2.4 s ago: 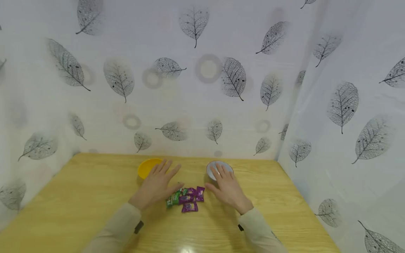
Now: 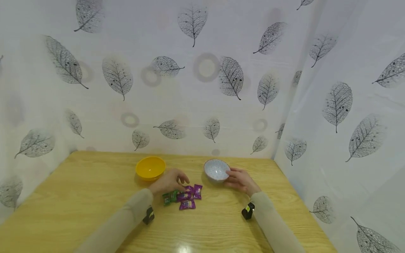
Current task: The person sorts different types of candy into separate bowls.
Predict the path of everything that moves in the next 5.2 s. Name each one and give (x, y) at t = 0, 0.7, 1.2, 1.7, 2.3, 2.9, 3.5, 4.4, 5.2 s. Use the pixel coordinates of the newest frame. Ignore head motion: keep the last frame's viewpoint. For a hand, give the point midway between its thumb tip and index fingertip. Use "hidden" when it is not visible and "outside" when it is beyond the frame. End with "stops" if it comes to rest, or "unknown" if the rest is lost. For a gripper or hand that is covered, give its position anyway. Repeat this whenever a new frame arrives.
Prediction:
purple wrapped candy: (189, 190) (189, 190) (188, 190) (189, 190) (192, 186) (196, 178) (206, 170) (211, 169) (217, 174)
left hand: (188, 188) (187, 191) (188, 192) (187, 192) (192, 190) (196, 181) (205, 173) (211, 171) (210, 169)

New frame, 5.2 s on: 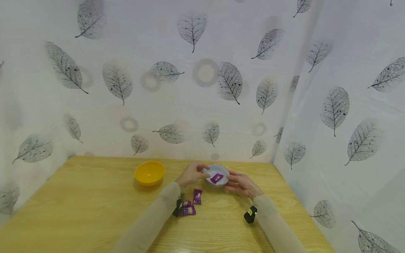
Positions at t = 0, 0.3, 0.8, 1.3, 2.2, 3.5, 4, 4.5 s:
left hand: (210, 173) (208, 173) (201, 177) (196, 184) (197, 197) (195, 198) (195, 198) (197, 195)

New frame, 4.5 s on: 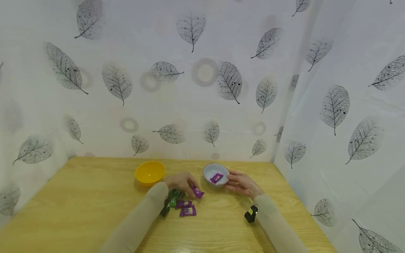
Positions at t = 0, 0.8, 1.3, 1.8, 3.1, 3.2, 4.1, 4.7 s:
purple wrapped candy: (197, 193) (200, 182) (204, 174) (209, 172) (213, 179) stops
left hand: (197, 195) (201, 184) (203, 176) (208, 173) (210, 177) (209, 179) (193, 184) (185, 195)

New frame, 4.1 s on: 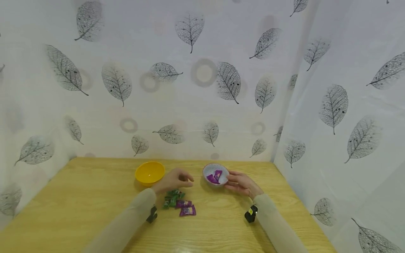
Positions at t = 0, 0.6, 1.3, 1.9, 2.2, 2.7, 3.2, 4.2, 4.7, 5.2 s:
purple wrapped candy: (184, 204) (184, 204) (185, 203) (186, 204) (186, 204) (188, 200) (191, 194) (198, 182) (203, 177) (209, 172)
left hand: (192, 183) (184, 195) (180, 204) (183, 206) (184, 205) (185, 203) (190, 196) (196, 185) (202, 180) (207, 175)

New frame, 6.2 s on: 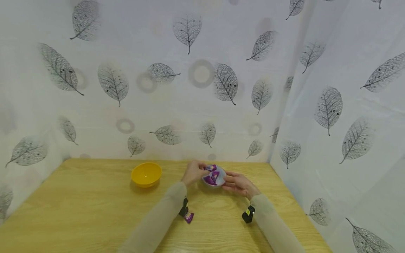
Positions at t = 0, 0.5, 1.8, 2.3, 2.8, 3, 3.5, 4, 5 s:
left hand: (208, 171) (207, 169) (200, 170) (195, 175) (193, 181) (191, 184) (187, 191) (186, 207) (187, 216)

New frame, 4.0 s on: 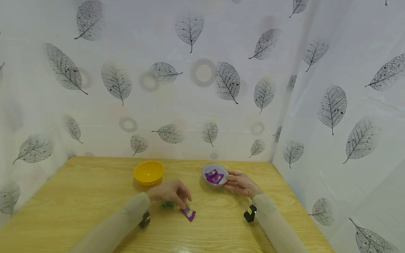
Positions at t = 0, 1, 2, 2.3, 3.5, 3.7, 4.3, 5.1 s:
purple wrapped candy: (188, 212) (189, 214) (195, 204) (198, 199) (212, 180) (215, 179) stops
left hand: (188, 205) (188, 214) (193, 205) (197, 200) (211, 183) (214, 181) (217, 178) (213, 172)

